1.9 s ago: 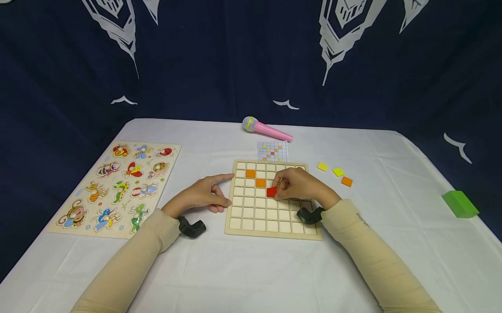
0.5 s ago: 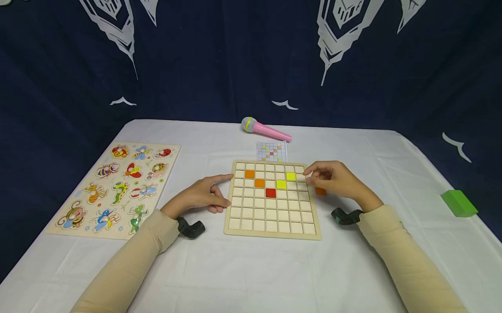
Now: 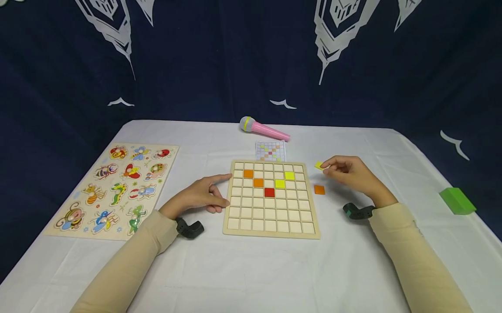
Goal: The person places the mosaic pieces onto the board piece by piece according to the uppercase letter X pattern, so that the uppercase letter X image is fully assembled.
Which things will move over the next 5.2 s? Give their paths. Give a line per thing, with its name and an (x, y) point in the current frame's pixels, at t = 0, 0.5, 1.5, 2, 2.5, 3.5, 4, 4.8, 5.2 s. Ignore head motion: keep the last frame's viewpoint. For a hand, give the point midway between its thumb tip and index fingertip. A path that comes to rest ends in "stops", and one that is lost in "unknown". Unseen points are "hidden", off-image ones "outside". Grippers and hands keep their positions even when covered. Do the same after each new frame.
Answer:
yellow square mosaic tile: (336, 171) (336, 171) (336, 173) (335, 171) (332, 164) (309, 170) (299, 176) (277, 187) (266, 197)
right hand: (328, 170) (343, 162) (342, 172) (342, 173) (338, 166) (318, 171) (308, 178) (286, 190) (275, 198)

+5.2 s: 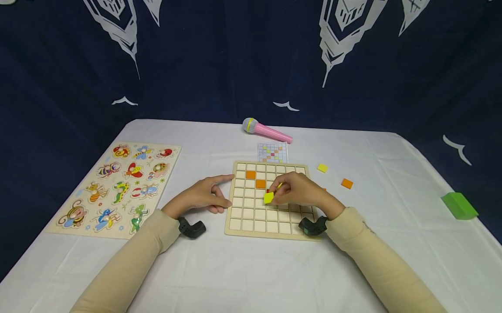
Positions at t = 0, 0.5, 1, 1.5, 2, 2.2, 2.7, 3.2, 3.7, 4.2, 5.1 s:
orange square mosaic tile: (321, 192) (321, 192) (321, 192) (321, 192) (321, 192) (321, 192) (321, 192) (321, 191) (322, 192) (318, 188) (296, 193)
right hand: (278, 199) (271, 204) (270, 205) (278, 201) (304, 186) (315, 182) (330, 184) (330, 192) (330, 194) (325, 190) (304, 195)

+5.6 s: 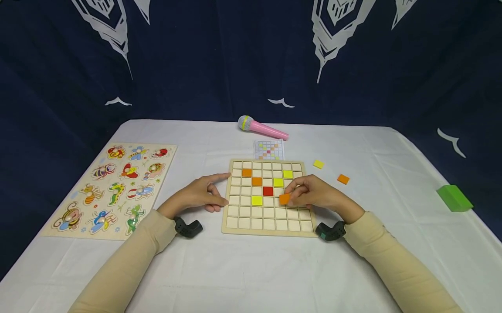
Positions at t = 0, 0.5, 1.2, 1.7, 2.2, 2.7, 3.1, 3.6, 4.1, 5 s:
right hand: (292, 200) (289, 202) (292, 201) (295, 203) (305, 190) (321, 172) (326, 165) (324, 162) (325, 163) (324, 171)

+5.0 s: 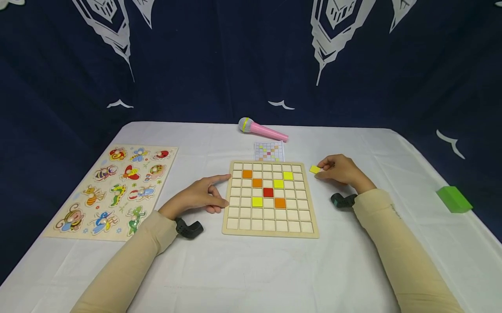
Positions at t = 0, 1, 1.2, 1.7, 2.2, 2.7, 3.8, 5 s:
yellow square mosaic tile: (315, 170) (299, 172) (291, 177) (274, 187) (259, 200) (250, 209) (245, 212) (245, 212)
right hand: (323, 172) (308, 174) (300, 179) (283, 189) (269, 201) (258, 210) (271, 206) (341, 170)

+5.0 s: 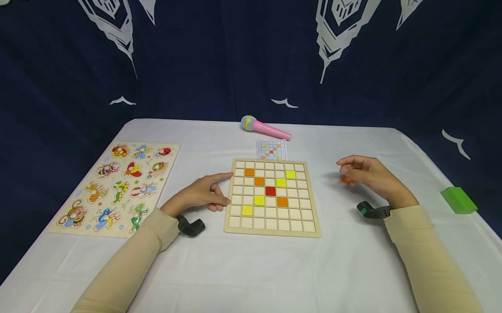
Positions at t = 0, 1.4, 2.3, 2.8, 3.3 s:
orange square mosaic tile: (346, 179) (339, 183) (313, 193) (302, 205) (296, 212)
right hand: (344, 169) (347, 185) (323, 195) (313, 209) (307, 215)

